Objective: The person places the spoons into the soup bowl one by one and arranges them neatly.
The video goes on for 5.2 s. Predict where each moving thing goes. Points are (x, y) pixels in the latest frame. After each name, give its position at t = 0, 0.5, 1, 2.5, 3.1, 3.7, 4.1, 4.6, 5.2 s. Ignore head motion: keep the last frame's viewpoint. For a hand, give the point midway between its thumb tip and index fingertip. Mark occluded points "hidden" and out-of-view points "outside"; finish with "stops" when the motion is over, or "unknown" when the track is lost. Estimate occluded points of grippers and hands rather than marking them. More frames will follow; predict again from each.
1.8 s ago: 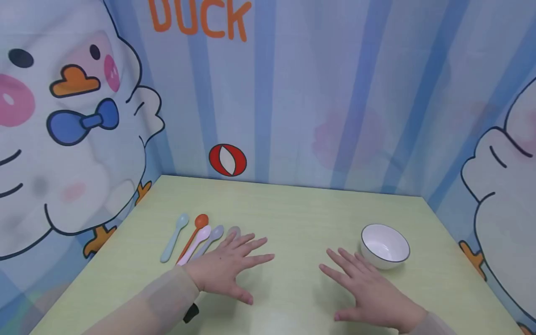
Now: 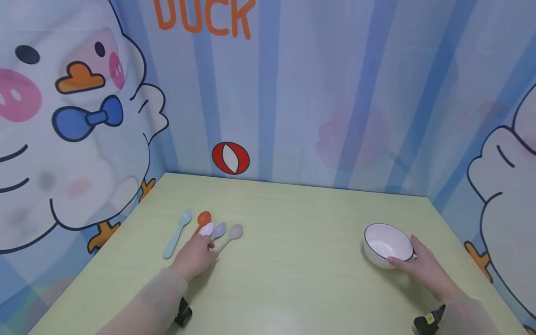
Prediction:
white soup bowl with dark rim: (388, 246) (386, 245) (371, 246) (311, 248) (302, 249) stops
thin beige spoon: (224, 246) (224, 246) (230, 248) (242, 248) (240, 244) (240, 243) stops
left hand: (220, 245) (217, 250) (220, 252) (232, 247) (234, 238) (233, 235) (234, 233) (233, 230) (236, 221)
right hand: (389, 240) (386, 240) (372, 241) (317, 241) (309, 241) stops

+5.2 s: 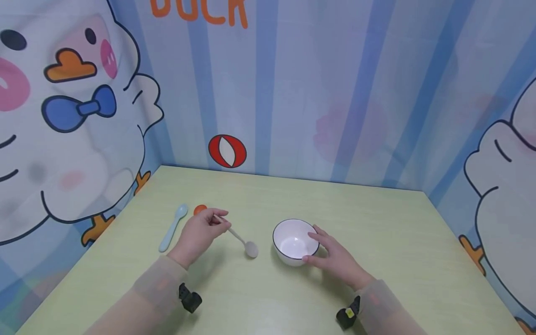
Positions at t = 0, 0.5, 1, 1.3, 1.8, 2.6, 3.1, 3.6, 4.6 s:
thin beige spoon: (234, 234) (244, 236) (248, 237) (246, 235) (238, 229) (250, 214) (264, 218) (275, 226) (284, 232)
left hand: (232, 215) (236, 221) (240, 225) (238, 222) (228, 211) (238, 197) (253, 199) (264, 202) (275, 209)

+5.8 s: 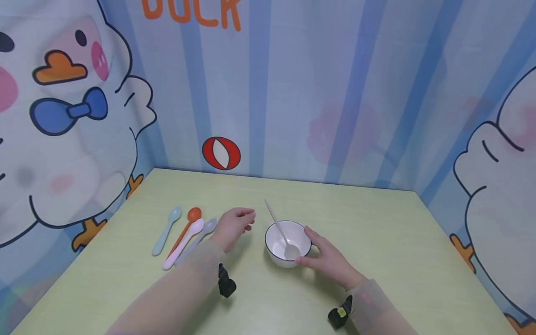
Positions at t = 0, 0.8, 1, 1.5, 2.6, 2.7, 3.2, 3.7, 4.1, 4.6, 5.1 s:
lavender spoon: (197, 242) (197, 242) (197, 242) (197, 242) (197, 242) (197, 242) (197, 242) (203, 241) (205, 241) (208, 241) (210, 239)
left hand: (255, 208) (225, 210) (217, 210) (203, 214) (199, 242) (199, 243) (196, 247) (196, 250) (193, 251) (198, 251) (200, 249)

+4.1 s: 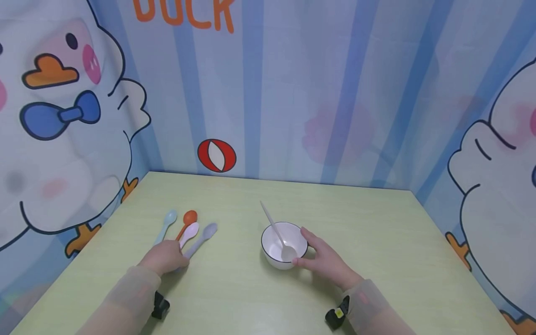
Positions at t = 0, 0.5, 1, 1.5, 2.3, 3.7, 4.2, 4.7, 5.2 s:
lavender spoon: (197, 245) (200, 245) (202, 243) (204, 243) (204, 236) (202, 231) (207, 228) (213, 223) (222, 222)
left hand: (189, 254) (194, 254) (196, 252) (197, 248) (197, 232) (191, 218) (196, 214) (201, 209) (211, 208)

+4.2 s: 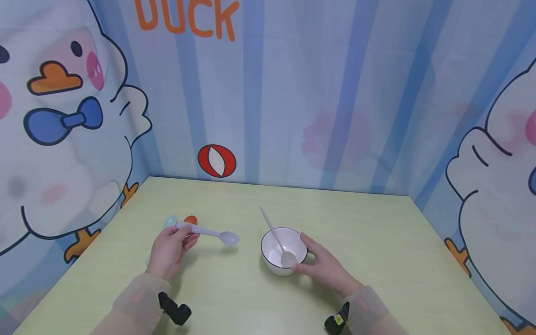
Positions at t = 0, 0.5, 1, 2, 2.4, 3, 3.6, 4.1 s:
lavender spoon: (208, 232) (214, 227) (225, 225) (250, 231) (259, 236) (269, 243) (272, 242) (274, 240)
left hand: (195, 218) (201, 214) (211, 213) (235, 217) (244, 220) (255, 222) (260, 220) (263, 217)

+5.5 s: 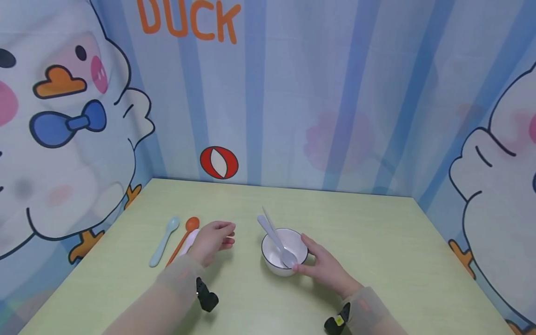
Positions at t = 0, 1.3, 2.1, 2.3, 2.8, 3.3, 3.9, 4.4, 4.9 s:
pink spoon: (184, 249) (184, 249) (184, 249) (184, 252) (188, 254) (195, 248) (206, 241) (205, 235) (208, 227)
left hand: (236, 220) (200, 235) (188, 251) (188, 253) (191, 254) (197, 247) (208, 237) (205, 233) (205, 225)

